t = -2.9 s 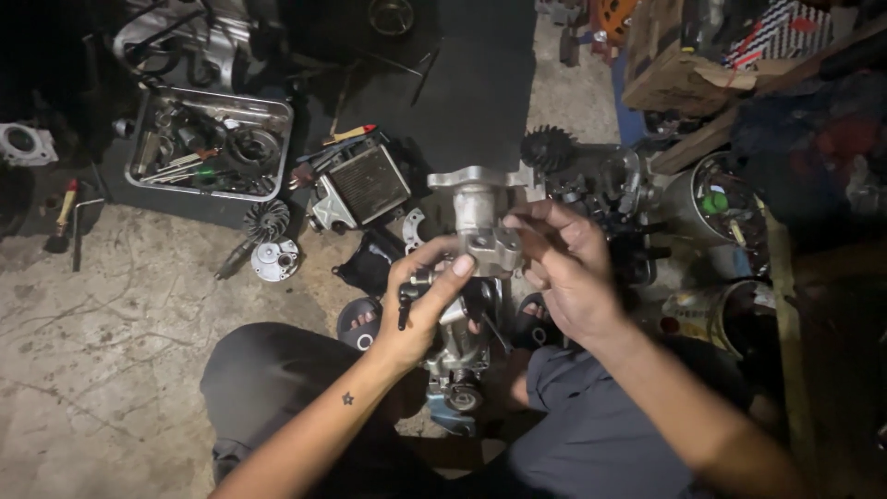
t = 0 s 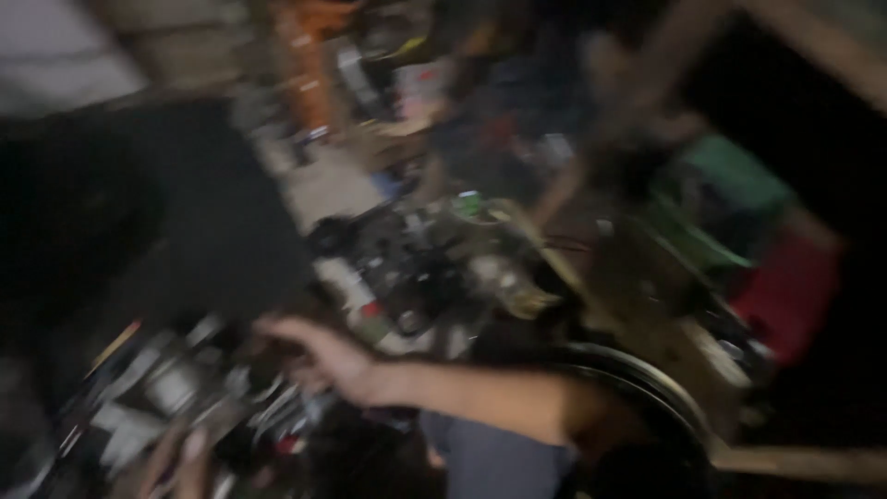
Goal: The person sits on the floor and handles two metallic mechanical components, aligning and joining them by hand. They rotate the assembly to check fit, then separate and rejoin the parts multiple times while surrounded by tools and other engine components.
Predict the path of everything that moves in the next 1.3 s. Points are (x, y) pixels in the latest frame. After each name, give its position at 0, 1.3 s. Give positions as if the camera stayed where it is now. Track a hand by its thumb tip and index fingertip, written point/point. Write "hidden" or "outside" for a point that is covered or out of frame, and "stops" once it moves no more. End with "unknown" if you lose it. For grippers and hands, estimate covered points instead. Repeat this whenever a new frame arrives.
right hand: (280, 325)/(259, 339) (302, 330)/(275, 336)

